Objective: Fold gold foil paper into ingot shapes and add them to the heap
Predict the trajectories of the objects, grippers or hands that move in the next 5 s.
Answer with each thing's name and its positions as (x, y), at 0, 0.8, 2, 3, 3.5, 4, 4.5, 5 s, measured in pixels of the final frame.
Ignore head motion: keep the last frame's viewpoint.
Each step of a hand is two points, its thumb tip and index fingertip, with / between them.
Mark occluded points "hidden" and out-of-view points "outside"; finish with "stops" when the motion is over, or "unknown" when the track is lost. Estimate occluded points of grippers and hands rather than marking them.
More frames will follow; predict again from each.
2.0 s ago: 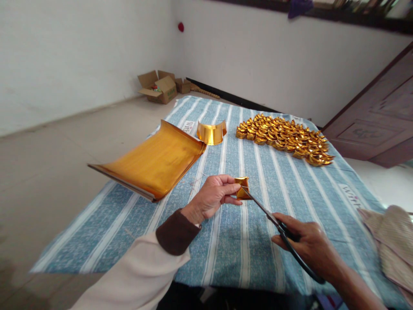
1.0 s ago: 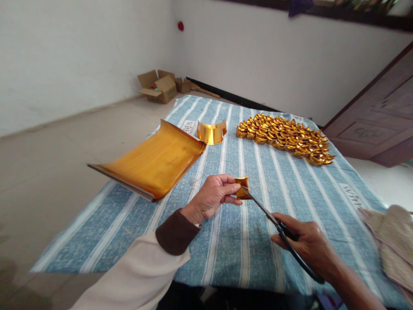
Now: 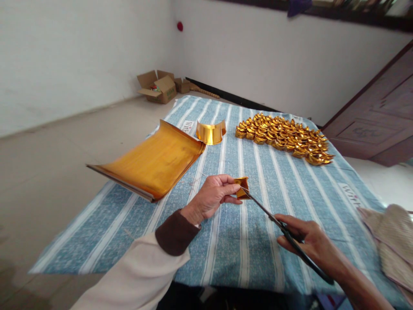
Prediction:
small folded gold foil piece: (242, 188) (243, 188) (242, 189) (235, 180) (233, 178) (234, 178) (233, 177) (237, 174)
black-handled scissors: (285, 231) (282, 227) (283, 228) hidden (352, 224) (352, 218) stops
left hand: (243, 188)/(239, 188) (243, 188)/(239, 188) (241, 188)/(239, 188) (233, 181)/(234, 177) (232, 180)/(232, 176) (234, 178)/(234, 175) (235, 177)/(234, 176) (233, 176)/(228, 176)
right hand: (275, 238)/(268, 227) (273, 234)/(268, 218) (273, 236)/(268, 222) unknown

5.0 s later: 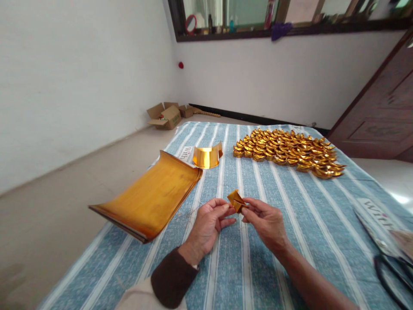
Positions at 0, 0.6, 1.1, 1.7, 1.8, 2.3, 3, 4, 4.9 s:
left hand: (231, 205)/(227, 205) (235, 209)/(233, 208) (235, 205)/(234, 209) (235, 205)/(235, 210) (236, 206)/(235, 210) (236, 207)/(238, 210) (233, 206)/(232, 209) (235, 208)/(234, 206) (236, 209)/(237, 210)
right hand: (242, 210)/(239, 201) (240, 211)/(238, 201) (240, 214)/(237, 204) (240, 214)/(234, 209) (240, 214)/(234, 209) (239, 214)/(234, 210) (240, 217)/(236, 206) (241, 218)/(235, 204) (243, 218)/(235, 206)

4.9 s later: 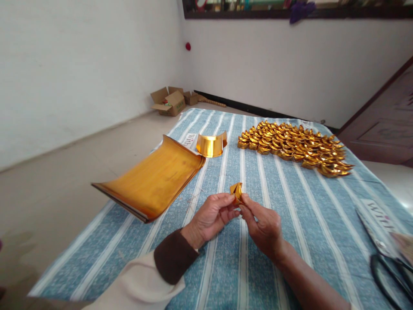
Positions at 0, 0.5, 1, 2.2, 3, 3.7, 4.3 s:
left hand: (237, 198)/(238, 199) (238, 198)/(242, 197) (238, 198)/(243, 195) (239, 198)/(244, 198) (229, 191)/(234, 195) (238, 201)/(240, 195) (238, 201)/(238, 198)
right hand: (243, 207)/(236, 195) (246, 207)/(237, 198) (246, 206)/(239, 201) (246, 205)/(238, 206) (247, 207)/(239, 202) (243, 210)/(240, 195) (245, 211)/(239, 198)

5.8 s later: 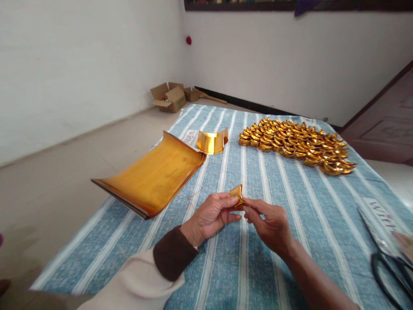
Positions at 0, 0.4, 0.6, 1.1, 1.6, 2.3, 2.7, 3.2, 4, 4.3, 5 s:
left hand: (241, 201)/(242, 199) (240, 200)/(240, 198) (241, 200)/(241, 199) (241, 200)/(240, 200) (241, 199)/(238, 200) (243, 201)/(240, 202) (244, 201)/(241, 202) (243, 201)/(243, 199) (233, 192)/(237, 191) stops

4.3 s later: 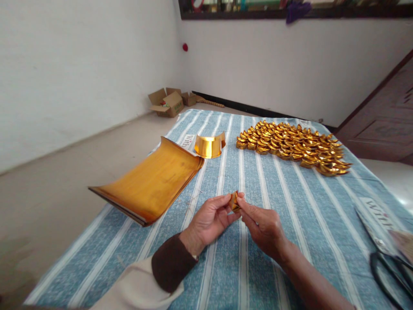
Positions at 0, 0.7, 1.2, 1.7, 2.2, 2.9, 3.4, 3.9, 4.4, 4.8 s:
small folded gold foil piece: (234, 202) (234, 203) (235, 201) (236, 201) (234, 207) (234, 210) (234, 209) (235, 209) (238, 210) (238, 211)
left hand: (232, 197)/(238, 195) (233, 197)/(238, 196) (232, 196)/(238, 195) (235, 197)/(234, 193) (231, 204)/(234, 206) (231, 208)/(234, 209) (232, 207)/(234, 209) (231, 207)/(234, 210) (233, 206)/(236, 209) (234, 203)/(235, 208)
right hand: (244, 213)/(233, 200) (243, 214)/(233, 199) (243, 212)/(234, 203) (244, 212)/(235, 210) (241, 214)/(238, 221) (244, 215)/(240, 222) (242, 215)/(239, 221) (241, 214)/(236, 217) (242, 213)/(239, 216) (244, 213)/(240, 216)

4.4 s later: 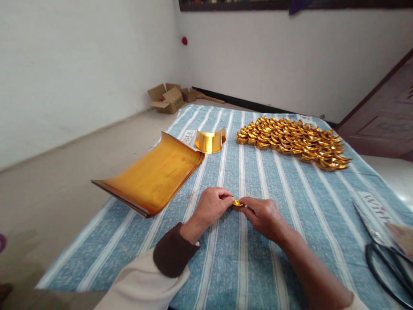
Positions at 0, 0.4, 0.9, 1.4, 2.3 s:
small folded gold foil piece: (237, 203) (237, 204) (239, 197) (236, 190) (236, 191)
left hand: (233, 199)/(235, 202) (233, 196)/(235, 202) (236, 202)/(239, 199) (232, 195)/(235, 190) (233, 197)/(236, 190)
right hand: (241, 206)/(238, 210) (243, 206)/(239, 209) (244, 198)/(243, 199) (248, 189)/(247, 190) (244, 193)/(241, 196)

